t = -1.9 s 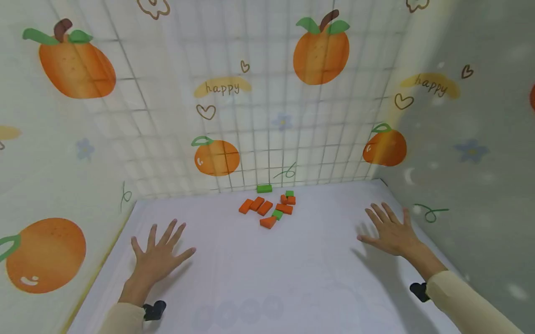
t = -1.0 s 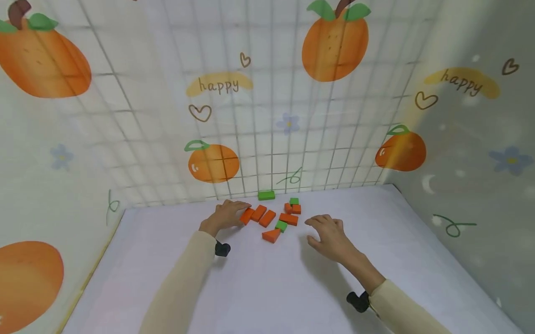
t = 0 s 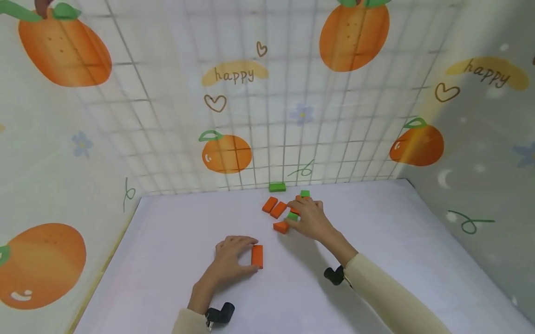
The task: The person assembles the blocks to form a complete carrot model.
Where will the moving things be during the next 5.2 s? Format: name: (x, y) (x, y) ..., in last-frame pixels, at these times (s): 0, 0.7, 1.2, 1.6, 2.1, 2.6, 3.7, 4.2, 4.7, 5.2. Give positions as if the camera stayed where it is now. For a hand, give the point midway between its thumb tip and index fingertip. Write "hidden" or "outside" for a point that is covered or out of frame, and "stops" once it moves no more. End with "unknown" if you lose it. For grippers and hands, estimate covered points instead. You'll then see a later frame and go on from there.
orange rectangular block: (269, 204) (268, 204) (269, 220) (271, 254) (267, 256) stops
orange rectangular block: (278, 210) (278, 210) (278, 210) (278, 210) (278, 210) (278, 209) (278, 238) (277, 255) stops
right hand: (284, 212) (269, 205) (268, 220) (270, 254) (267, 252) (276, 207) (276, 236) (276, 255) (280, 249) (298, 211)

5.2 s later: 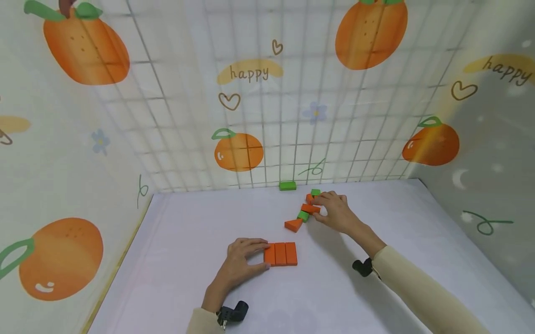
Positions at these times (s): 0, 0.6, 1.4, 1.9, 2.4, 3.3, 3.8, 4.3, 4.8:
small orange square block: (309, 199) (309, 198) (311, 214) (291, 255) (278, 270) stops
right hand: (310, 210) (307, 199) (309, 217) (292, 256) (281, 272) (283, 266) (313, 214) (321, 199) (319, 200)

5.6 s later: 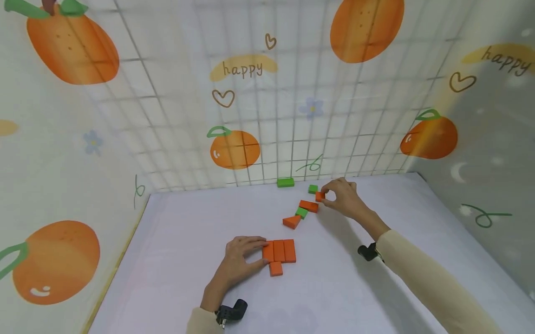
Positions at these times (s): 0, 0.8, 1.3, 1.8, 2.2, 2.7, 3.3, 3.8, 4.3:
small orange square block: (320, 197) (296, 256) (288, 268) stops
orange rectangular block: (309, 206) (309, 206) (309, 206) (309, 206) (309, 206) (309, 206) (308, 206) (313, 205) (307, 223)
right hand: (319, 199) (297, 256) (289, 269) (288, 268) (297, 240) (312, 209) (313, 208) (318, 208) (312, 225)

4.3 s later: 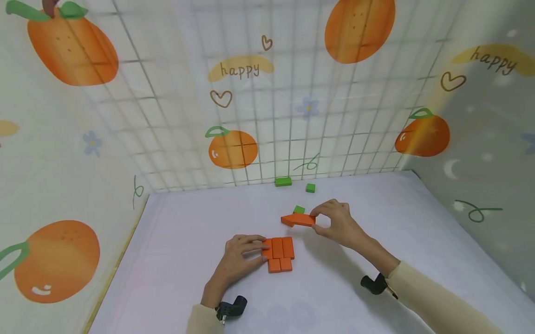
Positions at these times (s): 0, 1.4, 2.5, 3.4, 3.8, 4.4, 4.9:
orange rectangular block: (304, 220) (281, 277) stops
orange triangular block: (288, 220) (288, 220) (290, 220) (292, 219) (292, 241) (287, 275) (282, 284)
right hand: (309, 223) (287, 275) (294, 224) (292, 221) (294, 242) (284, 278) (282, 286)

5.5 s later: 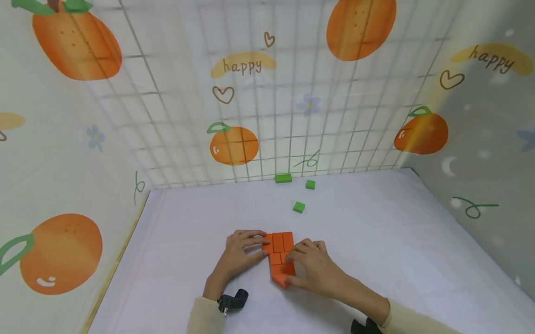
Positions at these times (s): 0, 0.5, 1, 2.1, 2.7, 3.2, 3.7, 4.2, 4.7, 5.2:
green rectangular block: (283, 178) (283, 178) (283, 178) (278, 191) (276, 225) stops
small green square block: (299, 207) (299, 207) (299, 207) (299, 207) hidden hidden (298, 208) (294, 208) (267, 213) (263, 219)
right hand: (285, 271) (296, 214) (291, 182) (283, 193) (280, 224) (282, 226) (293, 211) (293, 207) (267, 213) (263, 220)

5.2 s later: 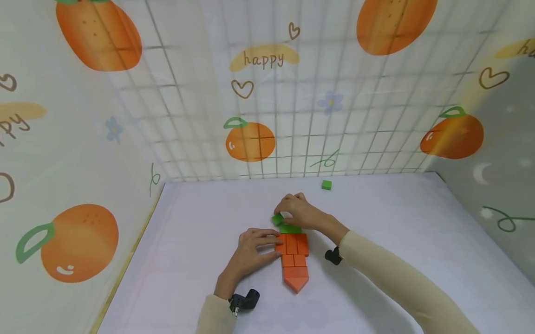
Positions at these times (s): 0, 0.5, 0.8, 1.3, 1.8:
right hand: (277, 219) (289, 212) (316, 189) (327, 185) (319, 190)

